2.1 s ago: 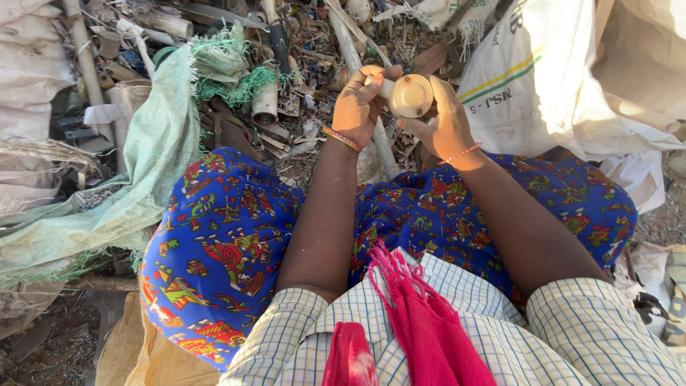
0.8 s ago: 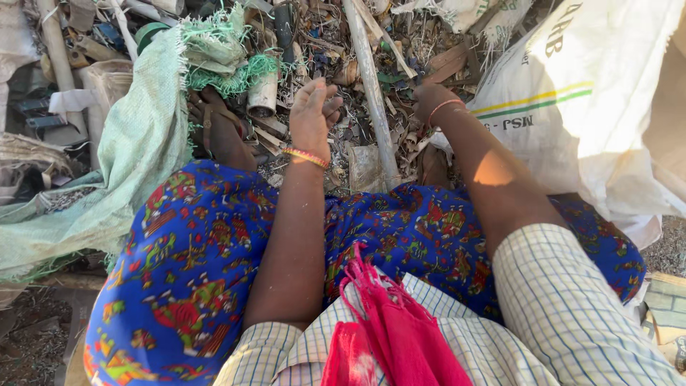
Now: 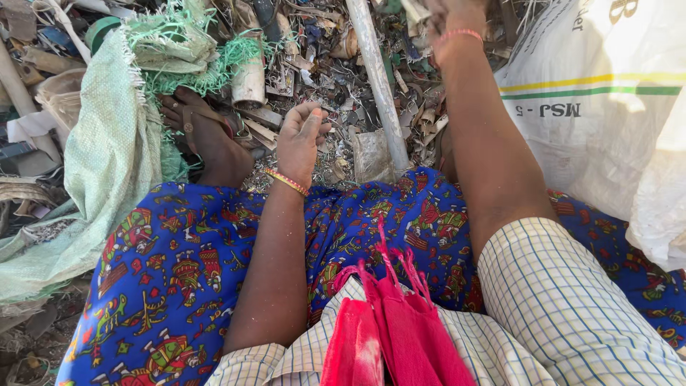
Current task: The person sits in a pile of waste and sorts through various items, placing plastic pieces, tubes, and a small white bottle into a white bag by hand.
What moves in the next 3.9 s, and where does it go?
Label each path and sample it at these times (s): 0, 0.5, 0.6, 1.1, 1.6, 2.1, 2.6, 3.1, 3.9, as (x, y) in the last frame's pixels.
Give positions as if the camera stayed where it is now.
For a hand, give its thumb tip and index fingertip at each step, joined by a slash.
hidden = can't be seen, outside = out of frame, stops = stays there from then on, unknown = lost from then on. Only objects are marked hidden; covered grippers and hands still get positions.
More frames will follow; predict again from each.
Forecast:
flat pink plastic strip: (363, 55) (287, 71) (291, 72) (335, 108) (326, 105) (349, 103) (314, 93) (312, 78) (315, 82)
green plastic tube: hidden hidden hidden (383, 58) (383, 58) (388, 53) (319, 81) (300, 118) (303, 119)
left hand: (315, 111)/(317, 106) (278, 106)/(278, 97) (282, 110)/(281, 100) (325, 134)/(312, 108) (318, 137)/(325, 105) (331, 133)/(341, 117) (311, 127)/(283, 90) (304, 113)/(298, 103) (308, 113)/(301, 102)
right hand: outside/(445, 6) (314, 106)/(308, 101) (346, 75)/(342, 71) (395, 84)/(400, 77) (393, 89)/(382, 73) (396, 87)/(387, 76) (343, 85)/(339, 78) (409, 54)/(412, 49) (467, 33)/(454, 44)

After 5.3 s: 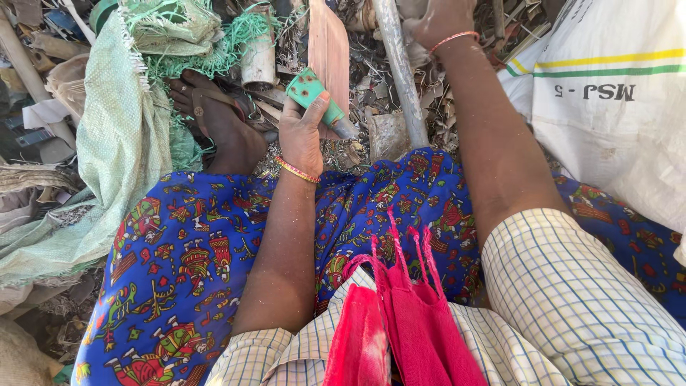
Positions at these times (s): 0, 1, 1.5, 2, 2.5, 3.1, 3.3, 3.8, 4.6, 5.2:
flat pink plastic strip: (329, 60) (336, 45) (334, 48) (390, 69) (510, 55) outside outside outside hidden hidden
green plastic tube: (318, 101) (322, 84) (321, 76) (330, 21) (399, 83) outside hidden hidden hidden hidden
left hand: (322, 95)/(313, 81) (326, 79)/(319, 67) (324, 69)/(321, 63) (359, 22)/(382, 4) (488, 124)/(454, 37) outside outside (683, 19)/outside (372, 76)/(351, 47) (331, 99)/(317, 80)

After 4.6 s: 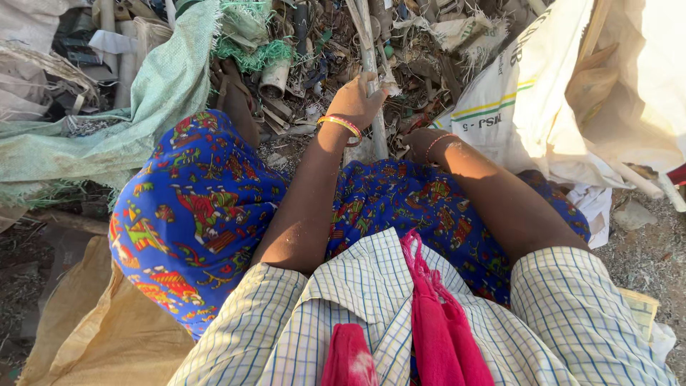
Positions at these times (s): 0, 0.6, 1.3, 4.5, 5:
left hand: (383, 93)/(370, 77) (340, 114)/(330, 102) (342, 126)/(334, 114) (332, 124)/(310, 134) (324, 111)/(321, 118)
right hand: (413, 154)/(406, 143) (431, 85)/(449, 68) (370, 44)/(385, 35) (390, 87)/(390, 82) unknown

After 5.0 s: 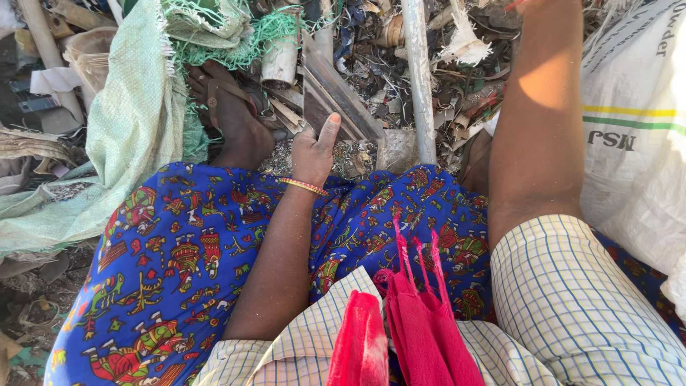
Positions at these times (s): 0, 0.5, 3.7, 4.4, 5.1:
flat grey plastic pieces: (334, 94) (341, 90) (297, 88) (307, 85) (366, 34)
small white bottle with blue cap: hidden (375, 131) (329, 120) (332, 109) (404, 102)
dirty brown plastic sheet: hidden hidden hidden (415, 60) outside
left hand: (336, 119)/(336, 119) (344, 131)/(342, 137) (339, 122)/(328, 120) (341, 114)/(332, 116) (409, 101)/(396, 104)

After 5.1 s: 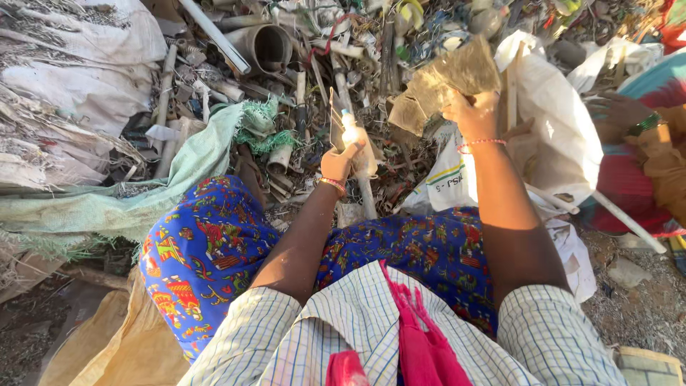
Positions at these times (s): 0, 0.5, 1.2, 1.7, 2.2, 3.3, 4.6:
flat grey plastic pieces: (339, 127) (398, 77) (528, 166) hidden hidden hidden hidden
small white bottle with blue cap: (357, 144) (422, 120) (509, 145) hidden hidden hidden hidden
dirty brown plastic sheet: (448, 81) (642, 124) (669, 140) (634, 138) (570, 137) hidden hidden
white sack with yellow and green stripes: (525, 134) (525, 134) (518, 158) (524, 172) (510, 159) (503, 174) (503, 174)
left hand: (359, 140)/(353, 151) (421, 126)/(415, 122) (485, 135)/(462, 126) (503, 134)/(499, 129) (473, 133)/(476, 128) (408, 120)/(409, 108) (361, 146)/(358, 148)
right hand: (452, 87)/(454, 78) (616, 119)/(620, 116) (663, 141)/(655, 151) (636, 137)/(674, 139) (614, 130)/(659, 127) (604, 315)/(615, 313) (388, 208)/(401, 204)

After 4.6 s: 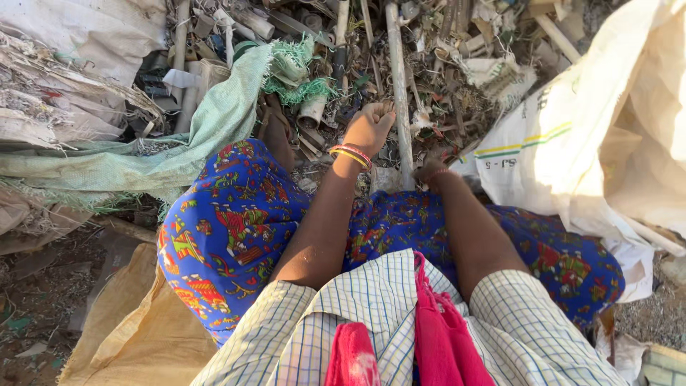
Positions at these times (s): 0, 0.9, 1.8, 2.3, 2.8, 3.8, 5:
long white pipe: (399, 86) (399, 86) (418, 106) (409, 79) (406, 60) (395, 98) (389, 67)
left hand: (392, 110)/(387, 111) (407, 128)/(392, 116) (437, 167)/(420, 179) (423, 131)/(441, 140) (436, 132)/(438, 134) (426, 155)/(420, 164) (427, 92)/(430, 98)
right hand: (410, 175)/(425, 172) (457, 168)/(441, 183) (440, 186)/(435, 192) (448, 185)/(441, 180) (413, 183)/(423, 177) (402, 213)/(406, 203) (417, 190)/(416, 185)

